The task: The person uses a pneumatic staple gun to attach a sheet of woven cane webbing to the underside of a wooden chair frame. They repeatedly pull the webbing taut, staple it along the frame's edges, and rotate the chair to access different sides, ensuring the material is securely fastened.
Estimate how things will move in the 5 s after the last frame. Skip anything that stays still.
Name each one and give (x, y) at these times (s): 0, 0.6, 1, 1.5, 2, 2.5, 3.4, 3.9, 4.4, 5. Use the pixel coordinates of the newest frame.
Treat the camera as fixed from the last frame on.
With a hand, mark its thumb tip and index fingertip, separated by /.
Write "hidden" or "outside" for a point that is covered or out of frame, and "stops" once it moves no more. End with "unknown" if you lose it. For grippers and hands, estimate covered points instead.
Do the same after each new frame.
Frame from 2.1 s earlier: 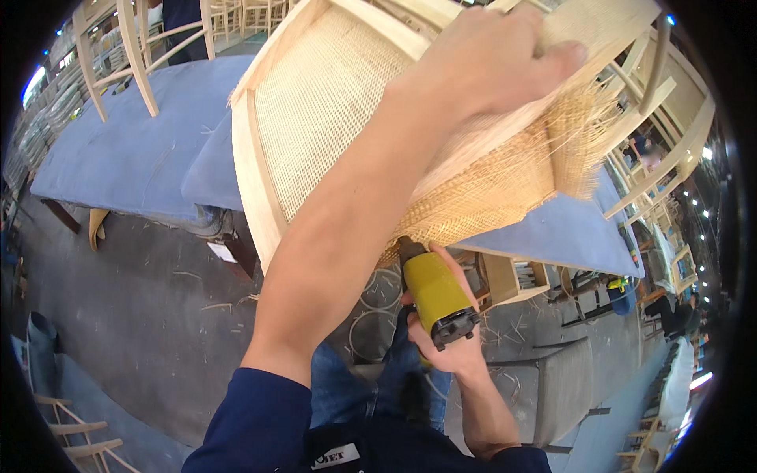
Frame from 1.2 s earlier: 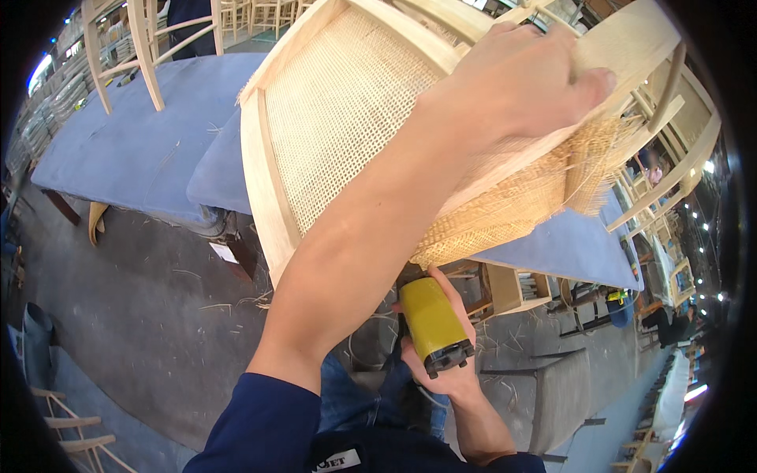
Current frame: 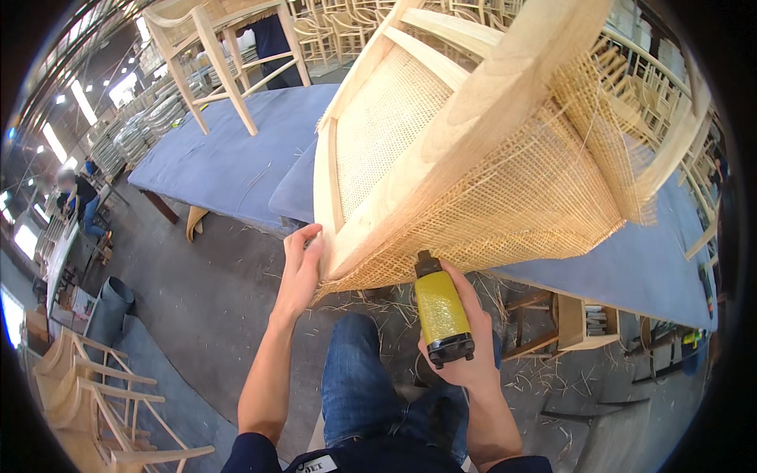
wooden chair with cane webbing: (473, 142) (487, 169) (490, 170) (488, 174) (486, 168) (490, 163) (484, 173) (479, 171) stops
yellow pneumatic staple gun: (440, 307) (487, 324) (474, 335) (463, 332) (451, 333) (439, 336) (410, 343) (400, 346) (392, 344) (380, 348)
left hand: (309, 233)/(314, 222) (345, 243)/(376, 242) stops
right hand: (424, 331)/(446, 263) (463, 347)/(487, 284) (445, 356)/(472, 292) (436, 355)/(463, 290) (426, 358)/(453, 290) (424, 355)/(443, 292) (397, 372)/(422, 296) (389, 367)/(414, 302) (382, 380)/(407, 304) (372, 380)/(396, 308)

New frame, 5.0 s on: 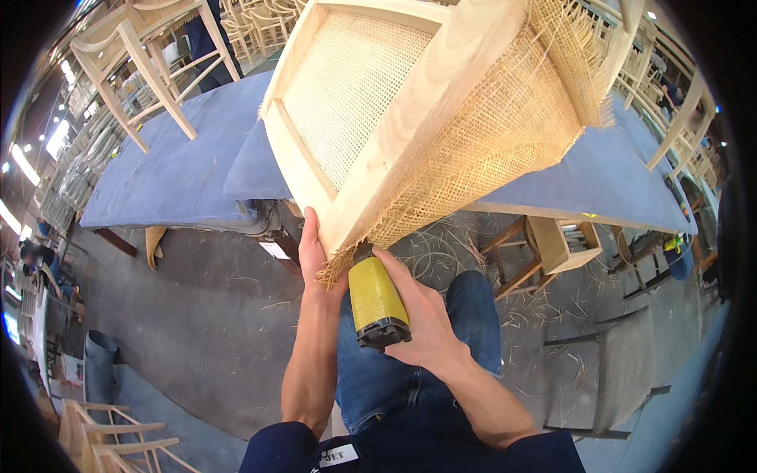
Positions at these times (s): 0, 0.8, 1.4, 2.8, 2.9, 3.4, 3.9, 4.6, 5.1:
wooden chair with cane webbing: (426, 106) (424, 118) (441, 97) (553, 58) (541, 59) (522, 68) (516, 71) stops
yellow pneumatic staple gun: (376, 297) (371, 302) (439, 307) (607, 177) stops
left hand: (306, 209)/(339, 196) (306, 210)/(339, 197) (301, 210)/(330, 193) (436, 229)/(438, 170) (461, 215)/(488, 159) (465, 177)/(494, 122) (469, 194)/(504, 135) (449, 213)/(484, 158) (423, 187)/(422, 135)
right hand: (378, 336)/(382, 248) (372, 335)/(376, 251) (436, 333)/(448, 272) (592, 167)/(598, 146) stops

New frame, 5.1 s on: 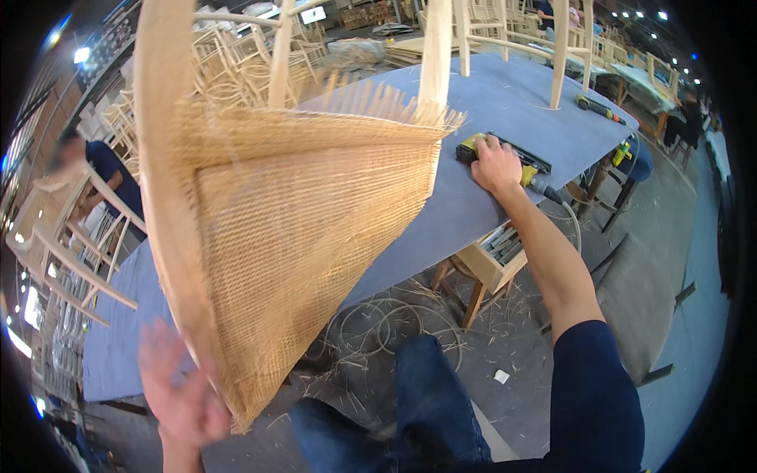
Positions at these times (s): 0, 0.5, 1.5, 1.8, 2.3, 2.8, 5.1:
wooden chair with cane webbing: (278, 189) (277, 187) (280, 180) (254, 192) (253, 177) (239, 158) (165, 198)
left hand: (225, 389)/(205, 345) (187, 333)/(193, 302) (169, 319)/(172, 313) (172, 314)/(175, 310) (179, 312)/(181, 307) (116, 348)/(112, 320) unknown
right hand: (481, 163)/(479, 142) (452, 224)/(457, 197) (272, 127)/(259, 44) (230, 127)/(232, 50) (235, 99)/(245, 60) outside/(309, 26) outside

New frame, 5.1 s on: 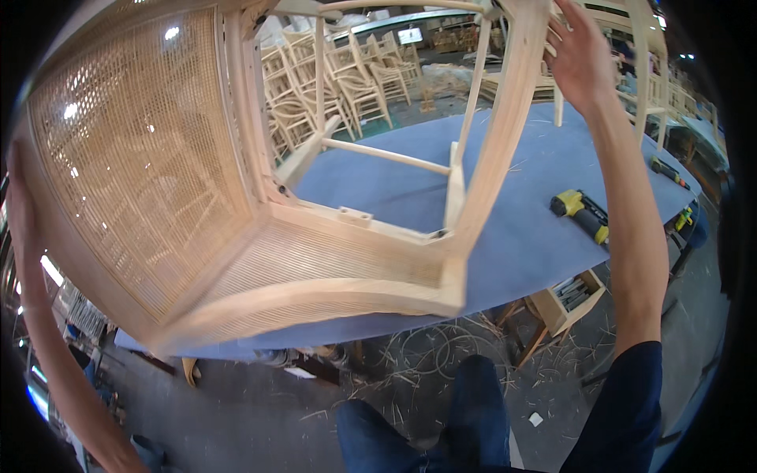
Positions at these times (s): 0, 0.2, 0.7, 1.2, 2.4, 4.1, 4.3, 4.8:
wooden chair with cane webbing: (284, 189) (256, 227) (270, 230) (266, 236) (262, 267) (314, 226) (325, 223) (326, 190)
right hand: (570, 10)/(536, 1) (488, 102)/(465, 106) (476, 211)/(451, 220) (460, 213)/(457, 197) (238, 2)/outside (473, 219)/(470, 204) (475, 224)/(474, 211) (456, 237)/(461, 240)

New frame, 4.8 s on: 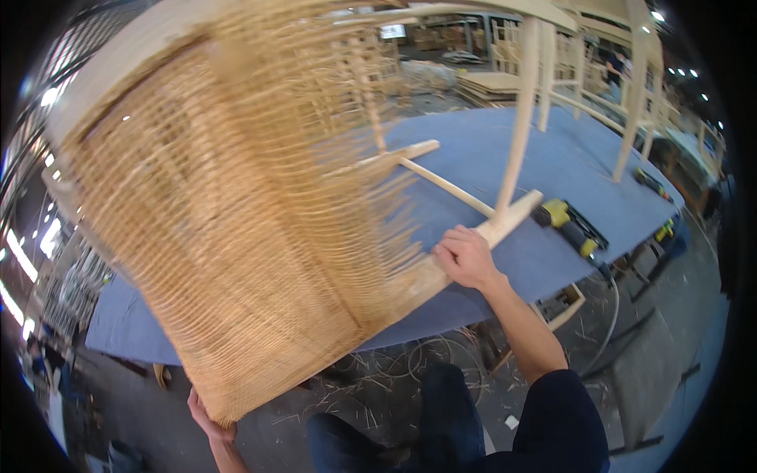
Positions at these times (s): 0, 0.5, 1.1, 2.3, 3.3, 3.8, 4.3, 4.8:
wooden chair with cane webbing: (296, 195) (288, 219) (293, 202) (342, 185) (341, 221) (345, 206) (342, 210) (344, 187)
yellow pneumatic staple gun: (570, 229) (568, 225) (593, 214) stops
left hand: (193, 388)/(205, 371) (190, 391)/(202, 376) (190, 389)/(202, 374) (229, 384)/(233, 366) (344, 381)/(354, 352) (354, 358)/(359, 341) (366, 352)/(371, 342) (367, 345)/(372, 337)
right hand: (437, 250)/(442, 252) (564, 243)/(565, 221) (503, 181)/(501, 171) (522, 166)/(521, 161) (398, 364)/(389, 346) (394, 360)/(386, 341) (396, 356)/(384, 343) (389, 344)/(385, 345)

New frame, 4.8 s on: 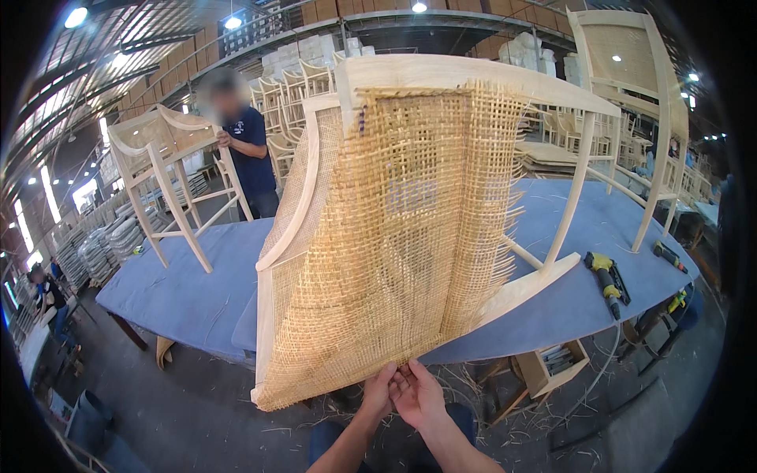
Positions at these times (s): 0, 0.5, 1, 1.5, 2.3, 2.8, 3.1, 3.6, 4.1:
wooden chair with cane webbing: (402, 225) (404, 221) (412, 220) (413, 245) (406, 242) (406, 244) (403, 245) (405, 245) (410, 254)
yellow pneumatic staple gun: (606, 279) (606, 279) (606, 279) (606, 279) (606, 274) (599, 291) (594, 347) (479, 385) (468, 371)
left hand: (390, 363)/(395, 358) (399, 361)/(400, 355) (402, 354)/(404, 353) (403, 357)/(397, 344) (399, 361)/(405, 355) (405, 355)/(411, 352) stops
right hand: (412, 361)/(409, 361) (408, 352)/(410, 367) (409, 353)/(407, 367) (483, 371)/(481, 363) (596, 281)/(603, 262) (596, 301)/(603, 281) (593, 347)/(603, 323) (465, 402)/(473, 382) (455, 384)/(457, 371)

